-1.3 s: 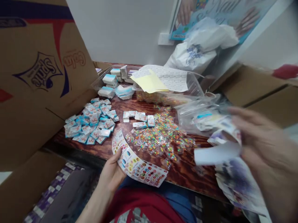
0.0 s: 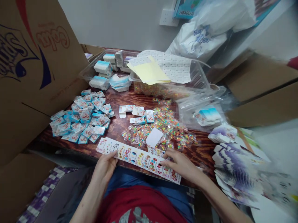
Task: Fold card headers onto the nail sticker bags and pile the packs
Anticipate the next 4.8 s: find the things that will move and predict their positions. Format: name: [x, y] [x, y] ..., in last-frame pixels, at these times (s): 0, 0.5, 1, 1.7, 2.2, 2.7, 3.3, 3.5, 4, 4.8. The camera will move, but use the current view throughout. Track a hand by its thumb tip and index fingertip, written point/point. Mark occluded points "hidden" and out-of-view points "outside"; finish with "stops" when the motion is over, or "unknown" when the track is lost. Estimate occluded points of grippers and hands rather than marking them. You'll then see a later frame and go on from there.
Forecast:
single nail sticker strip: [156, 146] [170, 144] [162, 158] [156, 158] [160, 156] [171, 169] [158, 163] [163, 159] [162, 155] [162, 170]
left hand: [117, 152]/[115, 143] [104, 163]/[101, 151] [160, 155]/[155, 136] [145, 147]/[151, 148] [142, 140]/[147, 134] [153, 146]/[152, 134] [153, 145]/[157, 138] [160, 152]/[161, 140] [164, 158]/[170, 156] [162, 160]/[166, 164]
right hand: [162, 161]/[164, 163] [175, 144]/[171, 132] [165, 154]/[159, 140] [162, 158]/[165, 162] [160, 149]/[165, 156] [167, 151]/[166, 153] [158, 157]/[162, 159] [165, 153]/[168, 157] [164, 153]/[163, 156] [161, 156]/[161, 158]

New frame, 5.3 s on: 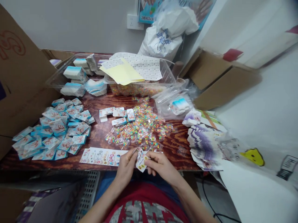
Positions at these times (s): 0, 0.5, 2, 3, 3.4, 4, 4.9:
single nail sticker strip: [142, 160] [138, 153] [133, 118] [139, 139] [138, 143] [137, 143] hidden
small blue and white card pack: [130, 115] [130, 115] [130, 114] [131, 145] [135, 147] [134, 148] [139, 146]
left hand: [140, 152]/[142, 155] [142, 153]/[141, 161] [129, 133]/[128, 130] [132, 151]/[131, 139] [133, 154]/[135, 141] [131, 154]/[134, 142] [137, 150]/[137, 140]
right hand: [143, 159]/[145, 164] [156, 137]/[155, 137] [136, 118]/[138, 118] [143, 136]/[147, 136] [139, 144]/[142, 145] [137, 144]/[141, 149] [141, 141]/[141, 140]

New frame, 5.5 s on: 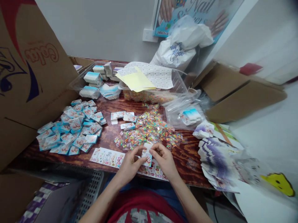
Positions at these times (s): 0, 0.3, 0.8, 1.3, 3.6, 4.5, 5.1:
small blue and white card pack: [147, 157] [147, 159] [147, 160] [148, 163] hidden hidden hidden
single nail sticker strip: hidden hidden hidden hidden [123, 158] [148, 162] [153, 178]
left hand: [148, 157]/[147, 150] [146, 158]/[142, 149] [146, 160]/[144, 152] [147, 161]/[144, 152] [156, 189]/[163, 195] [148, 166]/[156, 157] [150, 162]/[151, 173]
right hand: [150, 150]/[151, 150] [149, 151]/[148, 155] [147, 155]/[148, 155] [149, 153]/[149, 158] [137, 157]/[138, 162] [152, 161]/[148, 160] [150, 160]/[149, 162]

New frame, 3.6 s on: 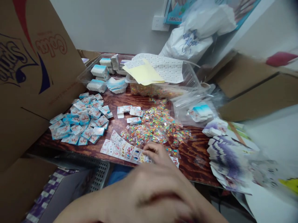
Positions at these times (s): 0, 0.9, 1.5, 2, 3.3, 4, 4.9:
single nail sticker strip: [129, 151] [155, 155] [160, 172] [157, 155] [152, 149] [158, 149] [163, 145]
small blue and white card pack: [134, 120] [134, 120] [134, 120] [134, 120] [134, 120] [136, 119] [154, 147]
left hand: [168, 182]/[174, 188] [155, 159]/[163, 151] [157, 156]/[158, 166] [155, 152]/[158, 153] [153, 148]/[152, 156] [140, 123]/[140, 114] [149, 153]/[156, 140]
right hand: [143, 150]/[144, 155] [160, 155]/[157, 153] [157, 154]/[155, 156] [154, 149]/[154, 152] [152, 150]/[152, 147] [159, 147]/[161, 150] [162, 143]/[168, 148]

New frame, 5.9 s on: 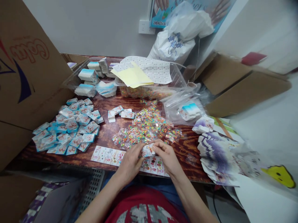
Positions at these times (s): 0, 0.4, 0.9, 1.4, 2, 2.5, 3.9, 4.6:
small blue and white card pack: [148, 151] [147, 148] [149, 155] [148, 155] [146, 156] [120, 144] [90, 133] [90, 133]
single nail sticker strip: hidden hidden hidden hidden hidden hidden [128, 150] [139, 175]
left hand: [144, 156]/[148, 144] [147, 150]/[145, 145] [148, 154]/[149, 148] [147, 154]/[144, 146] [146, 154]/[143, 147] [118, 142]/[120, 136] [129, 163]/[127, 145] [146, 159]/[151, 159]
right hand: [151, 146]/[151, 151] [153, 143]/[151, 142] [153, 146]/[151, 144] [149, 146]/[152, 148] [147, 147]/[148, 152] [148, 153]/[145, 147] [139, 150]/[140, 156] [153, 161]/[150, 169]

